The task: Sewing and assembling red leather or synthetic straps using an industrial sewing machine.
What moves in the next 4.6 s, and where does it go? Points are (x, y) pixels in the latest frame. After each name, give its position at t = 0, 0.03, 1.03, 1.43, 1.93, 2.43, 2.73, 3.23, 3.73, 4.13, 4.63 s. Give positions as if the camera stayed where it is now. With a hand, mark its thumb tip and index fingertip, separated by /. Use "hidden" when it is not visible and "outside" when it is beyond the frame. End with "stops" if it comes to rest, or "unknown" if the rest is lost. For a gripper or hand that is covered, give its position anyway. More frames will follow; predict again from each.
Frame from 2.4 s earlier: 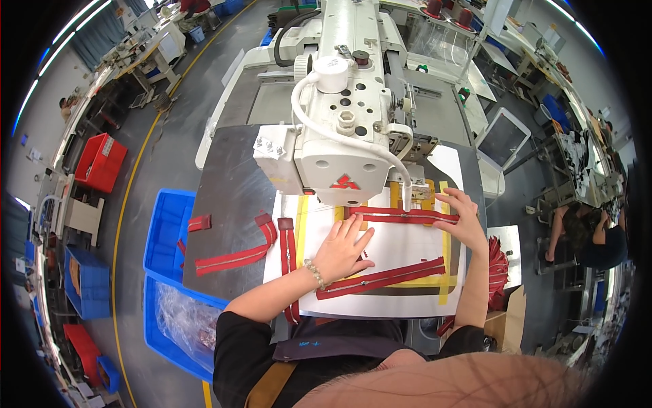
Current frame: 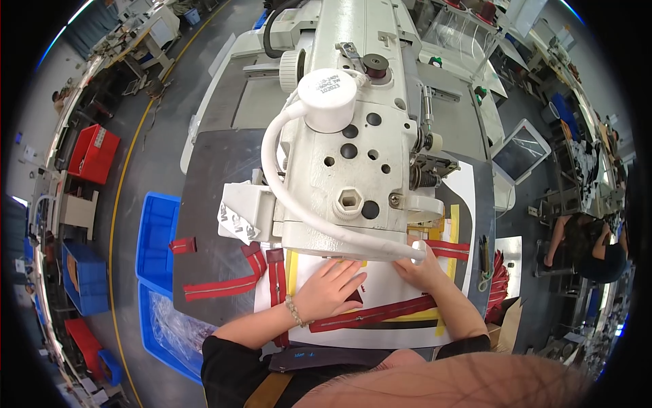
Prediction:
right hand: (395, 261)/(388, 252) (395, 261)/(388, 252) (387, 261)/(378, 250) (388, 261)/(380, 250) (389, 262)/(381, 249) (388, 262)/(379, 251) (389, 262)/(381, 249) (376, 264)/(370, 252) (383, 257)/(378, 246) stops

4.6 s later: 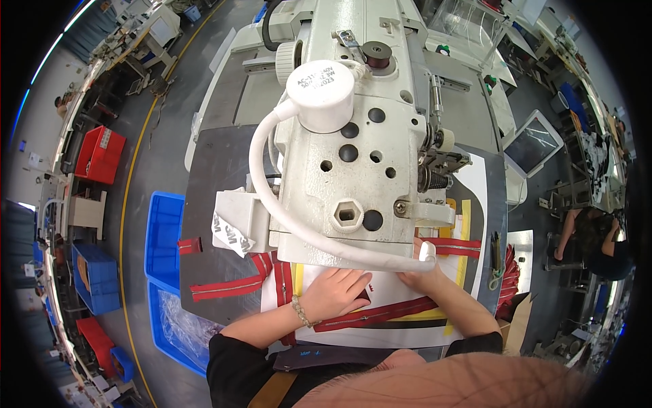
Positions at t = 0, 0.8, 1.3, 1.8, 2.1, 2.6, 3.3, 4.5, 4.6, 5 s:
red zipper strip with leather end tab: (444, 246) (445, 245) (442, 245) (442, 245) (442, 244) (442, 244) (440, 245) (431, 242) stops
left hand: (366, 302)/(368, 276) (368, 295)/(371, 270) (346, 259)/(351, 243) (343, 256)/(354, 242) (346, 256)/(354, 241) (343, 259)/(351, 241) (343, 258)/(352, 241) (342, 256)/(351, 238) (341, 254)/(350, 237) (343, 255)/(344, 234)
right hand: (395, 262)/(388, 251) (381, 268)/(376, 258) (378, 262)/(374, 252) (378, 261)/(373, 252) (379, 260)/(375, 251) (380, 260)/(375, 252) (378, 260)/(375, 251) (362, 255)/(363, 241) stops

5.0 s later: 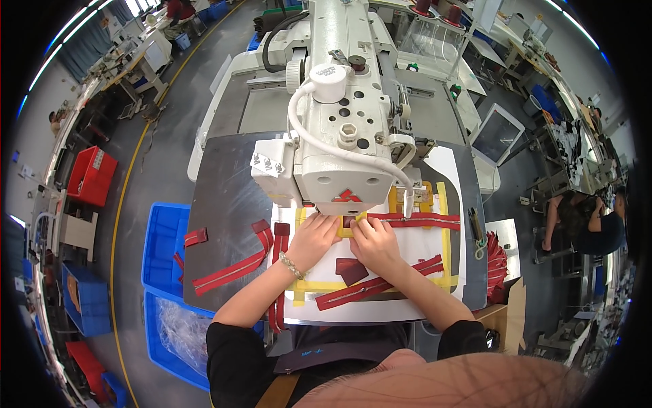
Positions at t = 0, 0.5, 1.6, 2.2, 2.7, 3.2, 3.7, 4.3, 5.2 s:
red zipper strip with leather end tab: (413, 219) (411, 220) (411, 217) (411, 216) (409, 201) (413, 203) (411, 215) (420, 217) (418, 219)
left hand: (338, 240)/(338, 220) (337, 240)/(343, 221) (335, 237)/(340, 221) (331, 235)/(336, 218) (325, 221)/(317, 215) (337, 224)/(333, 202) (335, 238)/(330, 212) (336, 239)/(326, 214) (336, 239)/(336, 214)
right hand: (355, 237)/(356, 225) (355, 238)/(355, 224) (355, 238)/(353, 223) (358, 250)/(358, 232) (359, 233)/(356, 219) (363, 232)/(364, 220) (364, 242)/(364, 232) (371, 200)/(381, 175) (364, 217)/(372, 222)

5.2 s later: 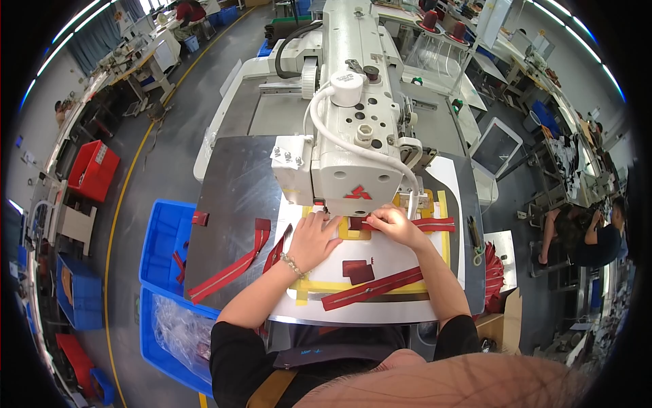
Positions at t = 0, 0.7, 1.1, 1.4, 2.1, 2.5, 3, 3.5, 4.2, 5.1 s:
red zipper strip with leather end tab: (420, 224) (415, 232) (442, 249) (430, 233) (370, 286) (361, 281) (360, 279) (362, 268) (325, 289) (331, 291)
left hand: (340, 241)/(341, 217) (338, 241)/(340, 217) (346, 250)/(346, 235) (344, 242)/(348, 222) (330, 246)/(340, 245) (326, 239)/(336, 241) (341, 238)/(325, 250) (335, 226)/(321, 240) (336, 241)/(310, 248) (338, 245)/(318, 251)
right hand: (368, 221)/(375, 227) (356, 223)/(359, 225) (382, 250)/(387, 251) (385, 233)/(385, 229) (344, 262)/(335, 270) (340, 256)/(329, 265) (341, 258)/(331, 265) (367, 285)/(358, 291) (342, 316)/(339, 311) (339, 267)/(345, 273)

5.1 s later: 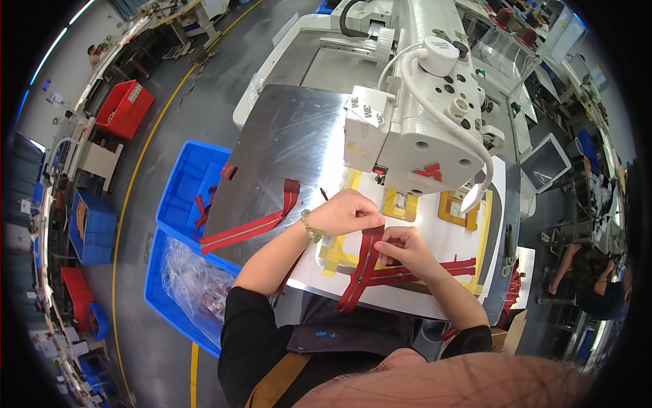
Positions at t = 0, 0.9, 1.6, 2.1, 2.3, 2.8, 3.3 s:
right hand: (377, 244)/(381, 252) (377, 248)/(380, 254) (377, 241)/(376, 246) (401, 254)/(402, 245) (401, 250)/(399, 243) (383, 231)/(380, 234) (381, 230)/(380, 233)

